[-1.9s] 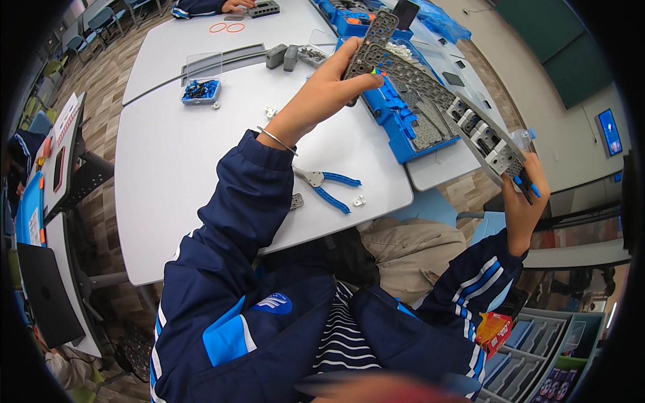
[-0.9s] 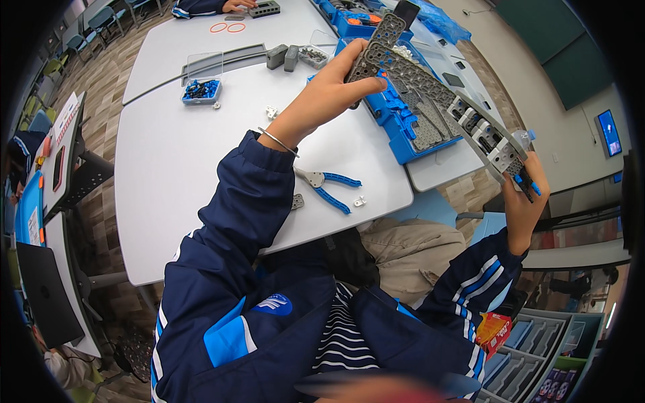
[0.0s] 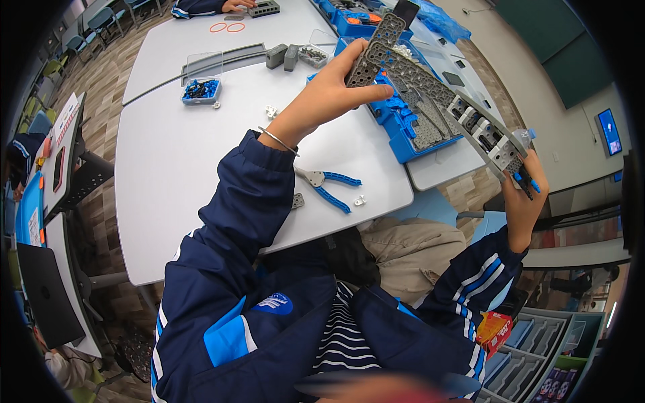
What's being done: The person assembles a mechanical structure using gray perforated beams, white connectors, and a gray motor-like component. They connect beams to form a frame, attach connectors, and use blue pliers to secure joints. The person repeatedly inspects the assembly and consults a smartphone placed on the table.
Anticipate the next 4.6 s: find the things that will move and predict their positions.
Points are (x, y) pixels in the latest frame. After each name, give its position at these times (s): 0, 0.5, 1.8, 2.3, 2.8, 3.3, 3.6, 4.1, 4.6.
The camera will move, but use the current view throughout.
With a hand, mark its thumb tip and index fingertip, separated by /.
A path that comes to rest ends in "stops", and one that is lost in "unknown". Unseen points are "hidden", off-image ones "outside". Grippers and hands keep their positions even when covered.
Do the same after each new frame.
gray beam frame with white connectors: (466, 116) (465, 117) (464, 119) (464, 119) (367, 118) (289, 159) (279, 160) stops
short gray beam with motor: (374, 50) (374, 51) (375, 51) (377, 53) (300, 77) (217, 131) stops
left hand: (397, 94)/(383, 52) (393, 96)/(381, 52) (394, 103)/(383, 47) (398, 92)/(384, 57) (298, 72)/(311, 84) (212, 120)/(224, 130) (206, 119)/(220, 136) stops
right hand: (502, 164)/(512, 143) (500, 163)/(512, 143) (500, 166)/(511, 146) (496, 164)/(508, 145) (403, 157)/(409, 134) (401, 24)/(406, 19) stops

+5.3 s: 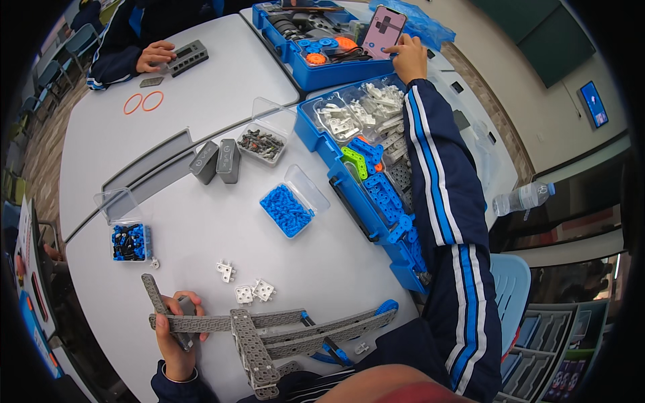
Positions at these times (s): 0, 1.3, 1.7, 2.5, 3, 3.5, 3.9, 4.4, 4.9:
gray beam frame with white connectors: (257, 332) (257, 332) (256, 331) (257, 314) (296, 346) (402, 383) (453, 330) (451, 318) (439, 323)
short gray beam with motor: (167, 314) (167, 314) (167, 313) (169, 301) (190, 344) (296, 391) (316, 396) (311, 402) outside
left hand: (155, 311)/(178, 313) (157, 312)/(178, 313) (156, 310)/(178, 312) (157, 296)/(177, 294) (175, 342)/(198, 332) outside/(309, 374) outside/(334, 373) outside/(331, 371) outside/(353, 380)
right hand: (396, 54)/(386, 51) (396, 51)/(385, 46) (395, 50)/(386, 45) (410, 42)/(405, 40) (381, 384)/(386, 362) (437, 375)/(441, 365) (467, 359)/(477, 346) (460, 351)/(468, 336) (451, 353)/(463, 342)

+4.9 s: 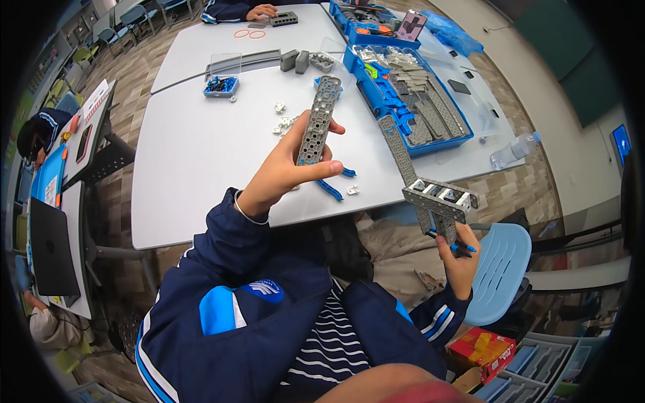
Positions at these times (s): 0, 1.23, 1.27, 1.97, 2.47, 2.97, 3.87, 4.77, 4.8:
gray beam frame with white connectors: (423, 194) (413, 199) (412, 199) (406, 193) (407, 192) (403, 192) (385, 184) (354, 180) (336, 185)
short gray beam with motor: (319, 121) (318, 140) (318, 141) (319, 146) (318, 146) (316, 148) (260, 154) (255, 153) (255, 153)
left hand: (342, 170)/(338, 125) (302, 130)/(330, 134) (302, 129)/(329, 133) (306, 135)/(321, 150) (303, 134)/(322, 145) (302, 134)/(322, 145) (257, 147)/(274, 145) (277, 161)/(280, 137) (284, 162)/(297, 144)
right hand: (436, 240)/(449, 233) (438, 249)/(446, 227) (438, 247)/(445, 223) (444, 241)/(447, 204) (444, 238)/(447, 201) (441, 236)/(443, 200) (420, 218)/(420, 191) (386, 222)/(396, 199) (378, 230)/(389, 207)

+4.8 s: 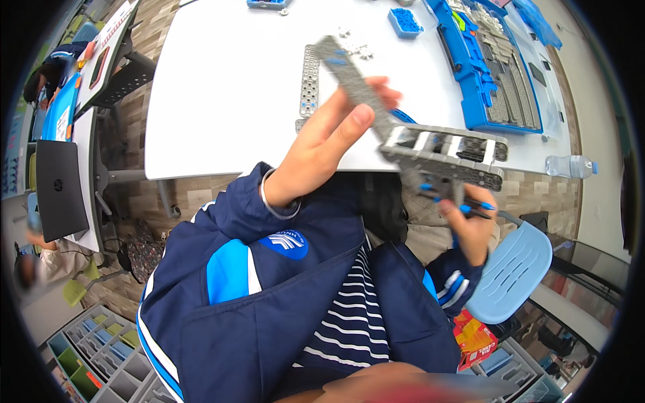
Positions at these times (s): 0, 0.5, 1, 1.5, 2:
gray beam frame with white connectors: (408, 144) (356, 178) (371, 188) (401, 151) (378, 149)
blue-handled pliers: (399, 116) (399, 116) (510, 147) (515, 243) (500, 238)
left hand: (359, 103)/(376, 82) (279, 102)/(335, 151) (407, 144)/(435, 139) (450, 170)/(495, 120) (445, 172)/(484, 126)
right hand: (434, 204)/(452, 182) (400, 141)/(408, 113) (486, 143)/(497, 105) (486, 233)/(523, 184) (471, 232)/(510, 191)

